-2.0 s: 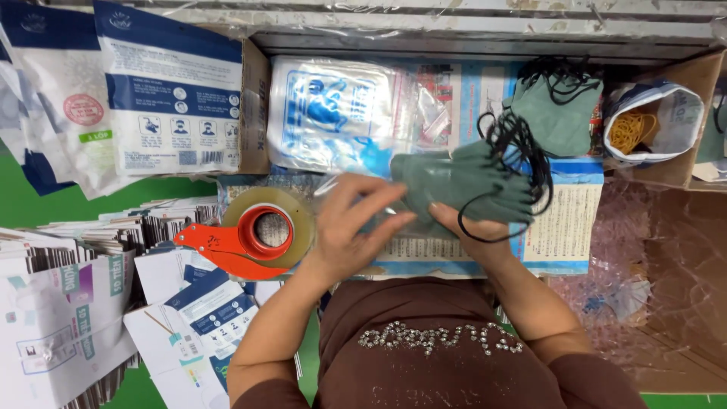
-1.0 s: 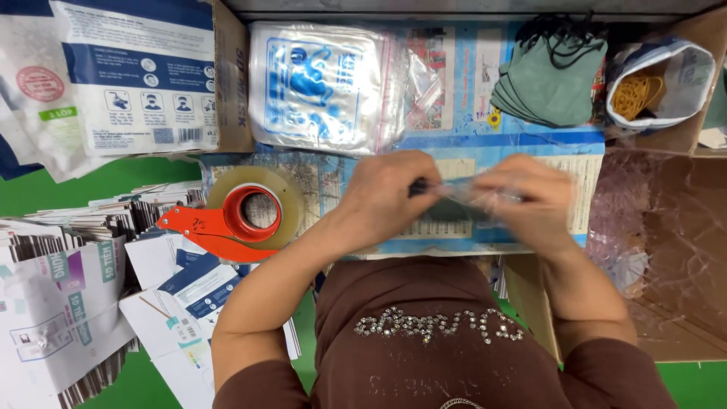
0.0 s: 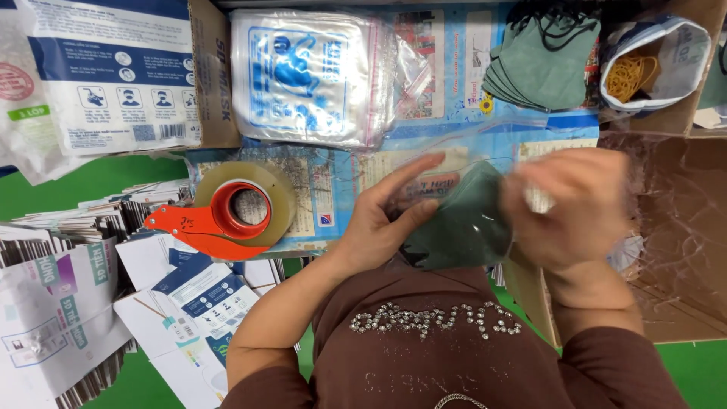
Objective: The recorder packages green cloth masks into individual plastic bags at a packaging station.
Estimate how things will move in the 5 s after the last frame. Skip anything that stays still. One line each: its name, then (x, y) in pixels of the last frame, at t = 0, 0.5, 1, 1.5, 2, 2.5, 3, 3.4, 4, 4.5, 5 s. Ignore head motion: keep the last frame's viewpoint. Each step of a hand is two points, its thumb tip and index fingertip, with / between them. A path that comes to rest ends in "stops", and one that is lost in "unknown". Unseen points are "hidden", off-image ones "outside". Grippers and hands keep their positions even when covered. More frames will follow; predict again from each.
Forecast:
stack of green cloth masks: (457, 222) (455, 233) (465, 222) (501, 248) (480, 266) (405, 118) outside outside hidden hidden hidden
clear plastic bag: (452, 214) (451, 225) (463, 212) (491, 237) (477, 263) (395, 113) outside outside hidden hidden hidden
stack of green cloth masks: hidden hidden hidden hidden hidden hidden hidden outside outside (456, 109) (503, 192)
left hand: (432, 206)/(439, 156) (431, 212)/(423, 137) (431, 192)/(448, 163) (461, 209)/(483, 185) (387, 221)/(409, 222) (336, 136)/(321, 128) (449, 172)/(454, 163) (451, 166)/(454, 158) (448, 160)/(452, 151) (422, 142)/(406, 101) (421, 207)/(406, 134)
right hand: (519, 160)/(538, 150) (438, 148)/(440, 134) (608, 213)/(620, 212) (531, 219)/(531, 184) (528, 234)/(525, 221) (539, 147)/(544, 129) (496, 86)/(505, 61) outside outside (470, 157)/(474, 107) (460, 211)/(471, 154)

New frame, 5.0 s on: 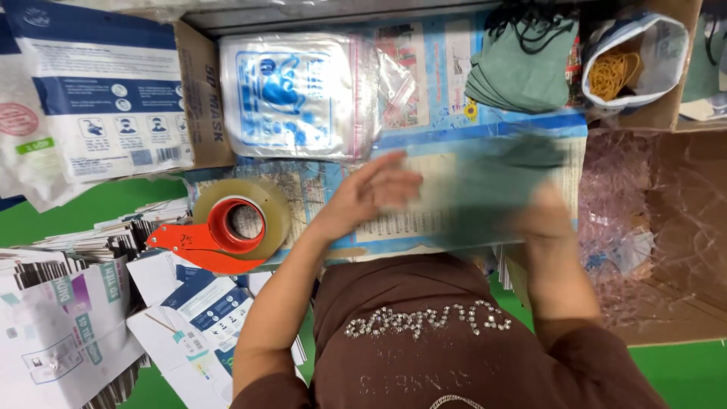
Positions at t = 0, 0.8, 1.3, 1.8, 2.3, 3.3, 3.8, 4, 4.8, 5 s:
stack of green cloth masks: (500, 191) (432, 215) (444, 244) (384, 81) (402, 127) (411, 200) (423, 197) (421, 201) (427, 196) (441, 195)
clear plastic bag: hidden hidden (304, 84) (285, 83) (323, 126) (431, 197) (432, 191) (433, 194) (431, 187) (435, 188)
left hand: (418, 210)/(401, 138) (410, 214)/(424, 183) (423, 236)/(454, 220) (338, 90)/(329, 76) (358, 152)/(354, 148) (436, 212)/(439, 171) (412, 183)/(411, 169) (409, 181)/(410, 170) (406, 178)/(407, 140) (412, 176)/(424, 148)
right hand: (458, 212)/(467, 154) (439, 201)/(436, 172) (445, 210)/(426, 189) (377, 111)/(382, 81) (399, 150)/(394, 128) (444, 214)/(426, 194) (470, 170)/(487, 136) (550, 112)/(563, 116) (552, 134)/(563, 123) (698, 194)/(691, 198)

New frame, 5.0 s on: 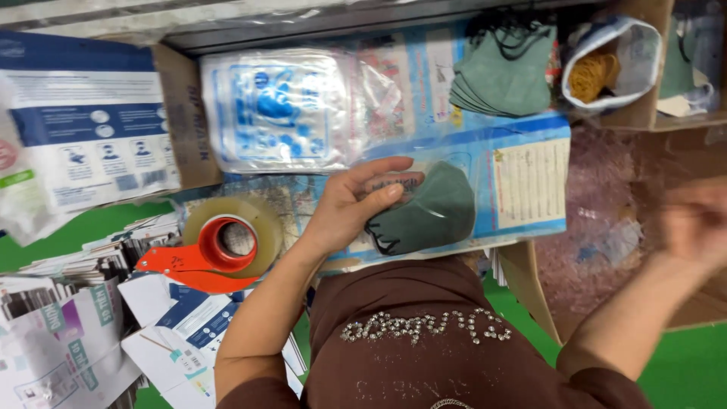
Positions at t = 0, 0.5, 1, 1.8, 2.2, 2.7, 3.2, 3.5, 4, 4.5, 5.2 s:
stack of green cloth masks: (426, 210) (464, 246) (454, 271) outside outside outside outside outside hidden hidden hidden
clear plastic bag: (423, 201) (443, 233) (440, 267) outside outside outside outside outside hidden hidden hidden
left hand: (399, 191)/(410, 164) (428, 217)/(443, 191) (379, 234)/(391, 242) (214, 56)/(191, 42) (434, 167)/(441, 154) (427, 178)/(432, 171) (444, 179)/(449, 172) (445, 176)/(450, 169) (445, 174)/(451, 165) (444, 172)/(449, 165) (423, 147)/(412, 95)
right hand: (672, 196)/(667, 200) (519, 207)/(516, 188) (494, 220)/(490, 223) (483, 155)/(483, 142) (487, 90)/(488, 67) outside outside outside outside outside outside

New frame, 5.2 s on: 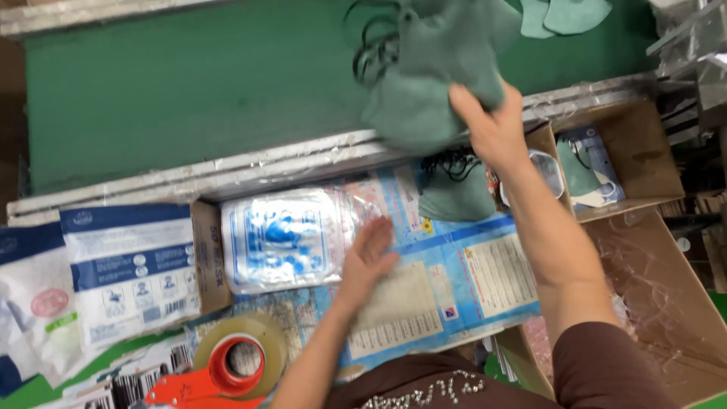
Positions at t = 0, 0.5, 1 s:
stack of green cloth masks: (437, 74) (401, 238) (402, 259)
left hand: (397, 256)/(380, 219) (388, 273)/(385, 261) (383, 307)/(383, 301)
right hand: (454, 93)/(452, 74) (420, 261)/(416, 242) (445, 251)/(437, 248)

